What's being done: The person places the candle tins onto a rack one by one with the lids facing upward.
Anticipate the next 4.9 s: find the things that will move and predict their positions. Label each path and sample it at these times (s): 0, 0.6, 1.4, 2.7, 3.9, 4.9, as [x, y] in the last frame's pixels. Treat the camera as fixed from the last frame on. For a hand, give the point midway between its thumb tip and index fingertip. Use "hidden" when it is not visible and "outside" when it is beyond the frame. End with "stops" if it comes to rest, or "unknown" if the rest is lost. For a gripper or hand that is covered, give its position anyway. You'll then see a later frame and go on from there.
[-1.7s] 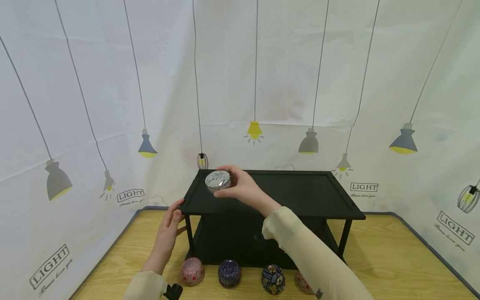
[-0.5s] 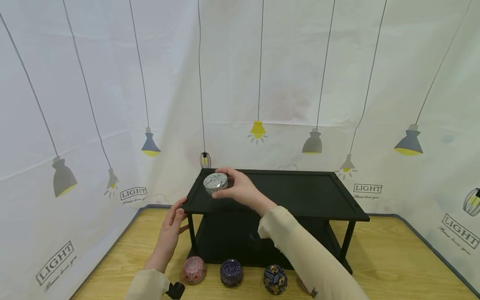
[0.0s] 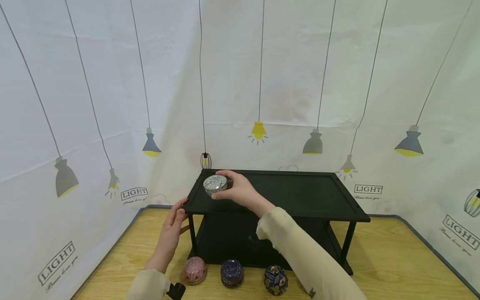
gray marbled candle tin: [215, 186] [213, 189] [210, 194] stops
right hand: [216, 183] [214, 185] [211, 189] [212, 190] [236, 194] [265, 220]

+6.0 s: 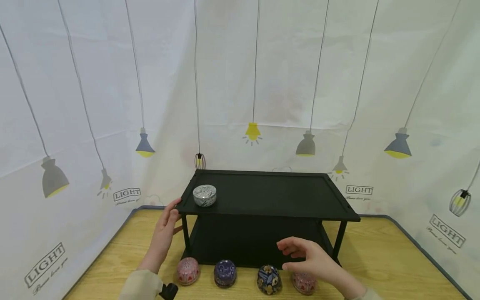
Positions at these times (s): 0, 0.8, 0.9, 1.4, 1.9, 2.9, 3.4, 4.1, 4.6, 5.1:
pink heart-patterned candle tin: [305, 282] [305, 282] [305, 282] [305, 282] [305, 279] [305, 279] [306, 274] [305, 270] [303, 266] [304, 263]
right hand: [279, 248] [291, 254] [293, 254] [299, 262] [299, 264] [299, 269] [300, 265] [299, 260] [297, 256] [298, 253]

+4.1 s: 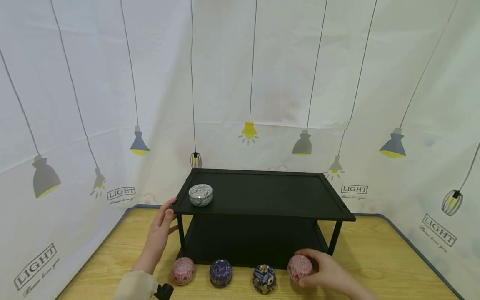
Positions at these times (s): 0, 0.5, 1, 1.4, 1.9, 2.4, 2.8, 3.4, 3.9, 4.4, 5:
pink heart-patterned candle tin: [300, 269] [298, 266] [299, 263] [299, 259] [301, 256] [301, 253] [300, 252] [300, 250] [300, 248] [299, 249] [296, 251]
right hand: [294, 260] [292, 256] [293, 253] [293, 250] [295, 247] [296, 245] [296, 244] [295, 241] stops

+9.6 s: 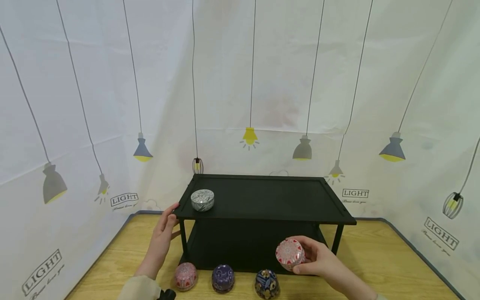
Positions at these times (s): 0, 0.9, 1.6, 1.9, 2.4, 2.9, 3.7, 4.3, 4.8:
pink heart-patterned candle tin: [290, 253] [286, 254] [285, 251] [286, 250] [284, 248] [284, 245] [284, 240] [283, 235] [280, 229]
right hand: [287, 245] [283, 245] [283, 243] [283, 242] [282, 240] [281, 237] [281, 233] [280, 228] [278, 223]

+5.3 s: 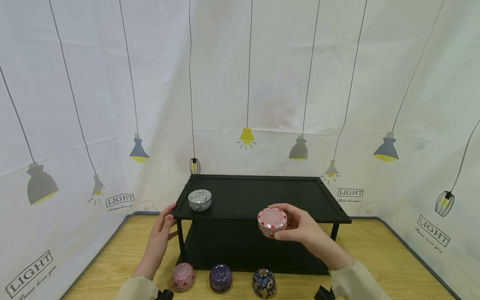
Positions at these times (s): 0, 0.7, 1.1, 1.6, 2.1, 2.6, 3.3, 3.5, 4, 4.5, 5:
pink heart-patterned candle tin: [272, 222] [265, 211] [263, 208] [257, 203] [254, 200] [250, 198] [246, 196] [245, 197] [240, 196] [237, 195] [234, 194]
right hand: [270, 216] [263, 205] [261, 202] [256, 198] [253, 196] [249, 194] [245, 193] [244, 193] [240, 192] [236, 191] [234, 190]

